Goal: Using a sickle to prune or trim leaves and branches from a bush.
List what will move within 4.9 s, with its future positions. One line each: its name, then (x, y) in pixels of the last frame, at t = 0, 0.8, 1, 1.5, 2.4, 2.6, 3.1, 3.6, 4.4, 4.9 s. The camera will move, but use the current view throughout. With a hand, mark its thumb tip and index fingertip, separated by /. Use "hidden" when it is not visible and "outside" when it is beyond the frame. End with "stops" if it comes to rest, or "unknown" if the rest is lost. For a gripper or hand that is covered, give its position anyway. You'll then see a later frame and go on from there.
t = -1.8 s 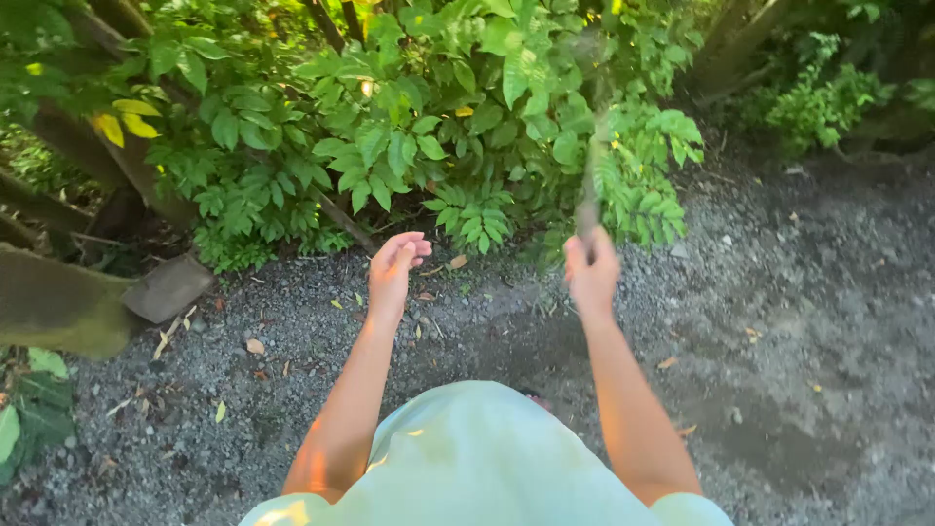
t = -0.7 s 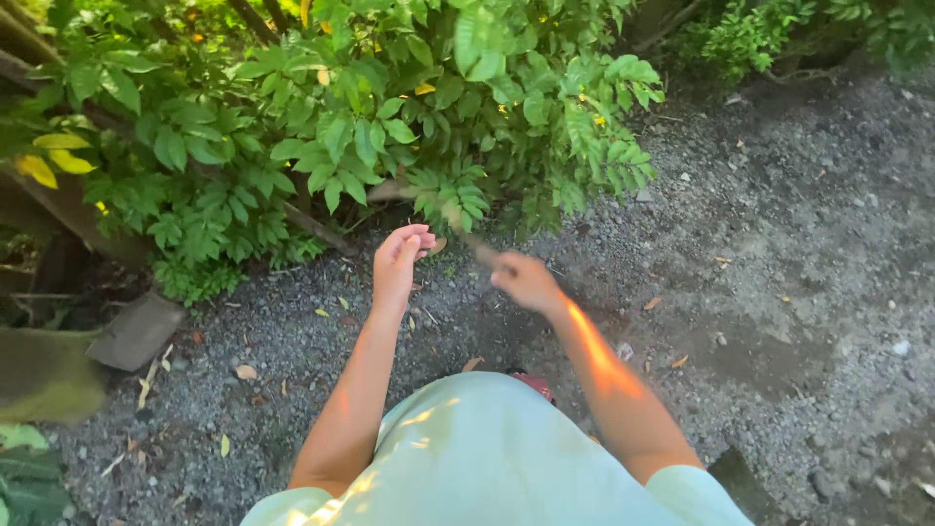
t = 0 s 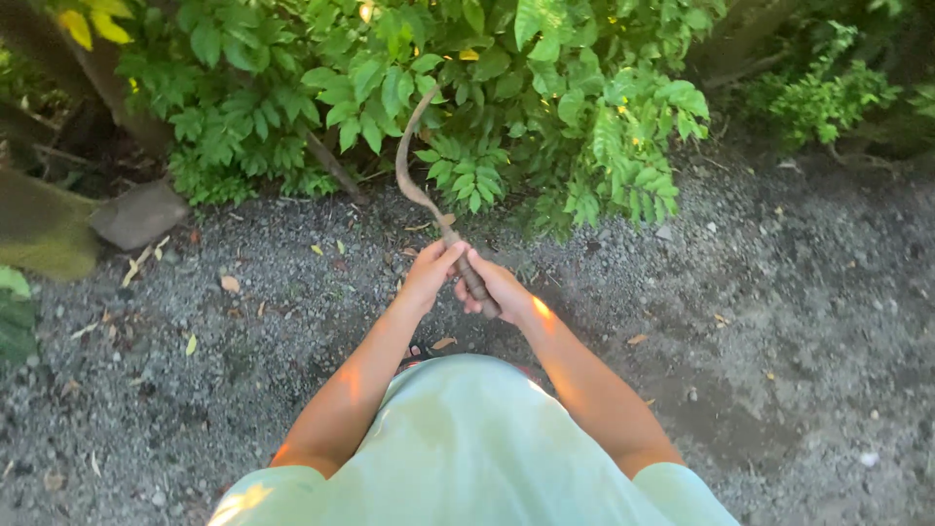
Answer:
curved sickle with wooden handle: (424, 202) (436, 226) (397, 198) (427, 220) (402, 225) (292, 121) (373, 212) (257, 72) (331, 144) (301, 140)
left hand: (459, 246)/(466, 248) (441, 246)/(444, 258) (415, 221)/(422, 236) (432, 238)/(435, 256) (395, 256)/(395, 264) (316, 171)/(323, 172) (356, 235)/(356, 248) (283, 120)/(295, 128) (343, 179)/(346, 190) (334, 186)/(343, 193)
right hand: (474, 251)/(452, 275) (565, 242)/(557, 233) (594, 217)/(586, 207) (556, 235)/(548, 226) (487, 236)/(484, 225) (486, 230)/(483, 219) (461, 203)/(467, 177) (466, 201)/(478, 165) (521, 174)/(504, 154) (535, 173)/(514, 160)

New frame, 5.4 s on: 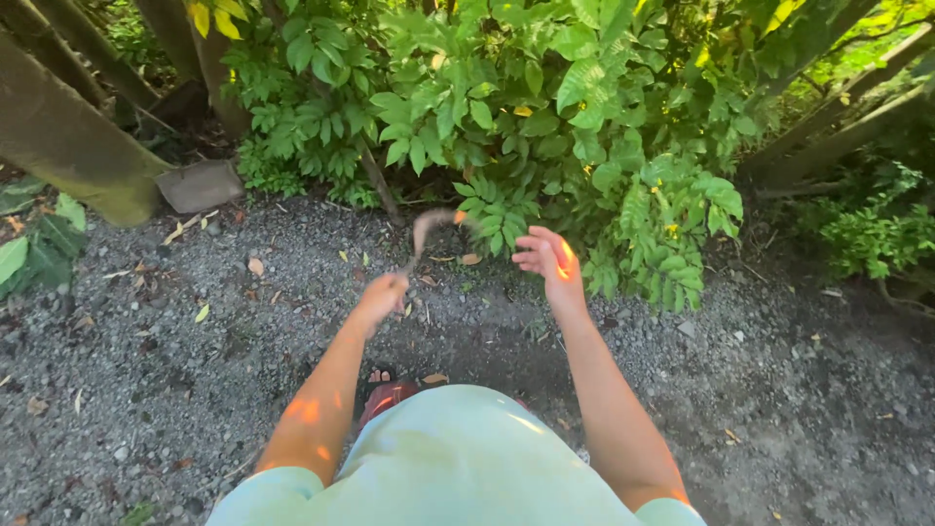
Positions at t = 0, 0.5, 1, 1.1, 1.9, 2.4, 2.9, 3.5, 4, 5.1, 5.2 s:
curved sickle with wooden handle: (418, 245) (380, 185) (347, 126) (339, 120) (356, 159) (335, 132) (400, 243) (425, 206) (363, 136) (410, 211) (408, 189)
left hand: (405, 282)/(406, 287) (385, 229)/(386, 237) (354, 177)/(361, 182) (349, 171)/(356, 177) (346, 199)/(345, 207) (332, 179)/(336, 187) (377, 268)/(370, 272) (414, 241)/(408, 253) (387, 181)/(394, 188) (393, 243)/(390, 254) (389, 228)/(390, 235)
right hand: (545, 241)/(532, 229) (534, 240)/(535, 214) (510, 248)/(511, 226) (506, 250)/(507, 228) (460, 240)/(460, 225) (446, 219)/(452, 199) (468, 221)/(470, 201) (515, 232)/(516, 206) (539, 237)/(537, 213) (488, 232)/(487, 213) (484, 230)/(485, 211)

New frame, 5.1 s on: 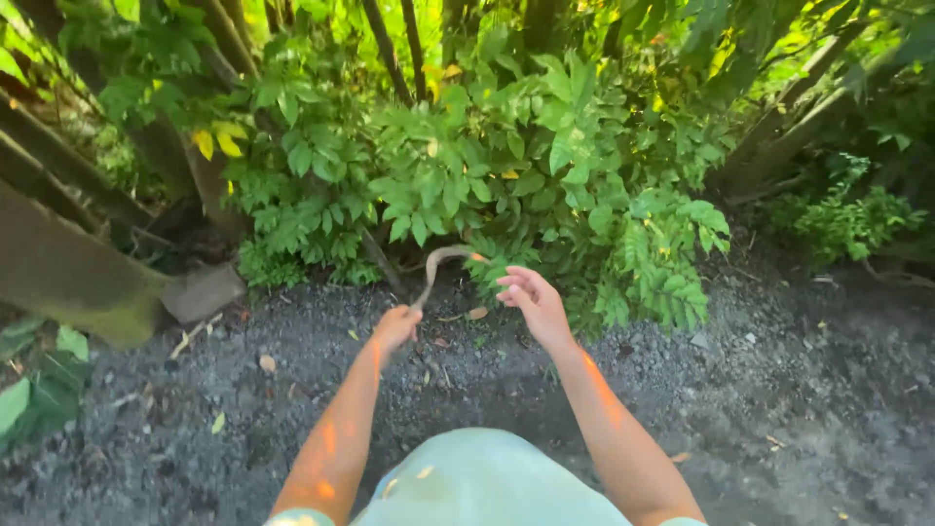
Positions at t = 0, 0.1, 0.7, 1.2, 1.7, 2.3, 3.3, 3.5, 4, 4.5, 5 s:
curved sickle with wooden handle: (430, 279) (426, 260) (410, 275) (390, 233) (385, 212) (387, 206) (377, 256) (351, 203) (380, 254) (402, 256) (339, 179)
left hand: (419, 312)/(418, 323) (414, 299)/(415, 305) (398, 308)/(394, 314) (384, 268)/(386, 276) (379, 252)/(383, 254) (378, 246)/(384, 252) (363, 289)/(364, 296) (354, 245)/(358, 254) (369, 288)/(368, 290) (381, 288)/(378, 295) (357, 231)/(364, 235)
right hand: (515, 287)/(510, 269) (511, 285)/(507, 268) (484, 304)/(484, 286) (465, 314)/(466, 293) (459, 297)/(461, 273) (454, 283)/(461, 256) (456, 273)/(472, 239) (466, 275)/(483, 242) (460, 279)/(477, 247) (470, 286)/(478, 260) (491, 273)/(494, 249)

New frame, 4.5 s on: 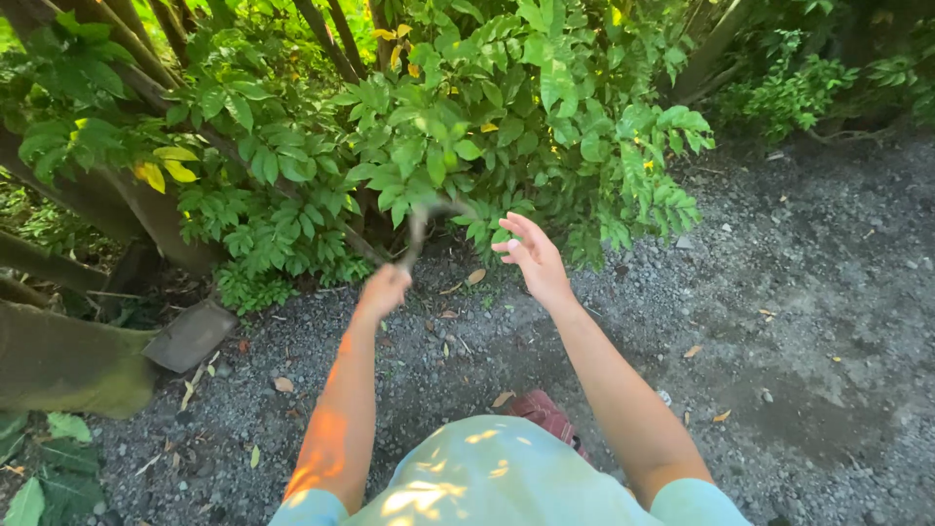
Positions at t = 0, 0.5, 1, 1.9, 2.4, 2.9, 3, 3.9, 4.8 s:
curved sickle with wooden handle: (416, 237) (337, 173) (448, 210) (421, 181) (472, 209) (558, 208) (559, 223) (563, 170) (542, 116)
left hand: (406, 274)/(404, 282) (371, 223)/(377, 225) (453, 255)/(452, 256) (450, 216)/(454, 217) (490, 249)/(493, 254) (548, 249)/(538, 245) (547, 263)/(536, 258) (545, 213)/(539, 212) (542, 173)/(534, 162)
right hand: (512, 244)/(510, 216) (528, 225)/(521, 201) (577, 206)/(567, 185) (628, 207)/(616, 189) (635, 217)/(621, 201) (654, 237)/(643, 219) (657, 241)/(647, 222) (694, 234)/(692, 206) (696, 236)/(688, 208)

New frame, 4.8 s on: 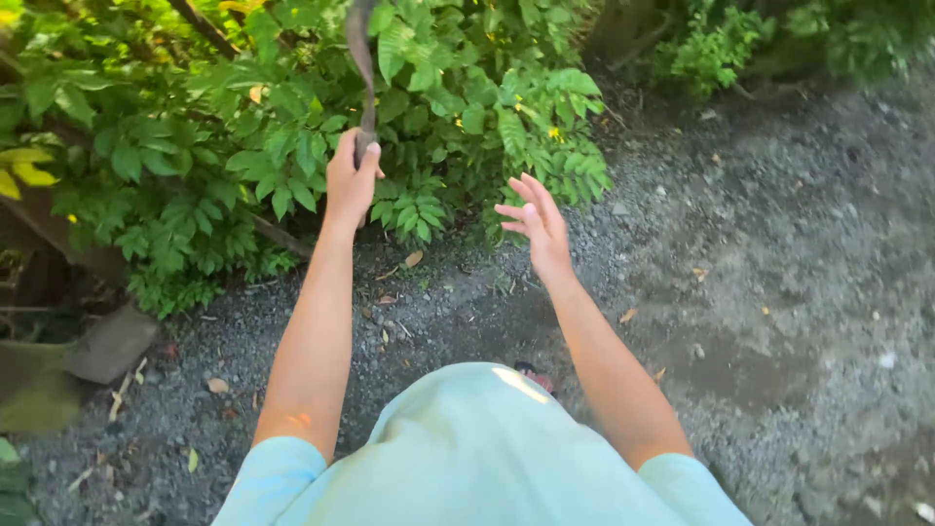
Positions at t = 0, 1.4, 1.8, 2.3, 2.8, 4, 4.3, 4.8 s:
curved sickle with wooden handle: (367, 88) (395, 103) (442, 161) (425, 150) (391, 79) (401, 140) (433, 144) (493, 146)
left hand: (377, 149)/(371, 139) (422, 158)/(420, 152) (447, 210)/(441, 213) (423, 200)/(414, 203) (401, 145)/(394, 136) (391, 190)/(390, 186) (430, 197)/(429, 202) (487, 197)/(486, 193)
right hand: (528, 205)/(525, 177) (571, 168)/(554, 150) (575, 171)/(557, 155) (559, 173)/(545, 155) (549, 183)/(540, 161) (534, 239)/(530, 218) (553, 238)/(547, 219) (598, 243)/(594, 226)

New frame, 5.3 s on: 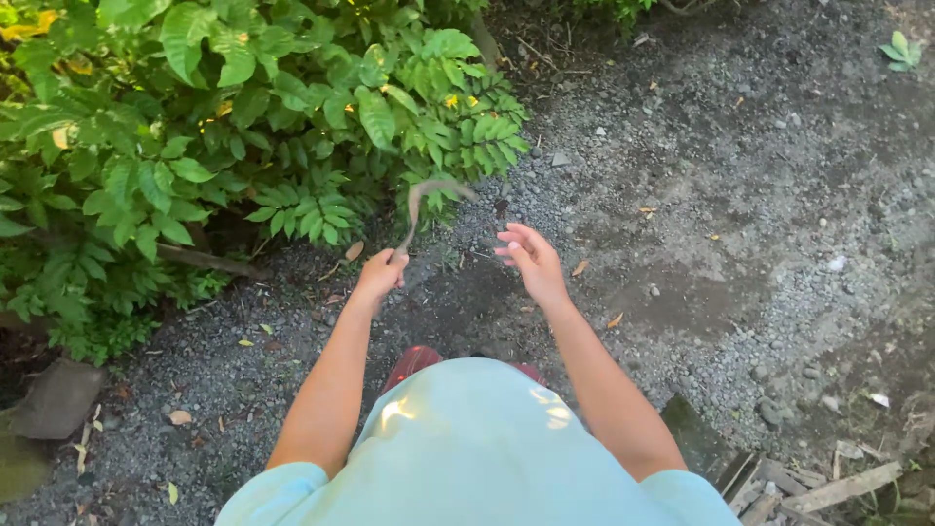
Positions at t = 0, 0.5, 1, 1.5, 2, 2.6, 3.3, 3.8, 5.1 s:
curved sickle with wooden handle: (413, 219) (478, 161) (523, 214) (556, 290) (554, 504) outside outside outside outside
left hand: (406, 257)/(405, 263) (482, 209)/(494, 214) (457, 183)/(472, 194) (477, 218)/(486, 234) (517, 385)/(519, 399) outside outside outside outside
right hand: (513, 244)/(508, 224) (487, 263)/(476, 266) (499, 249)/(500, 257) (512, 330)/(496, 329) (497, 514)/(484, 496) outside outside outside outside

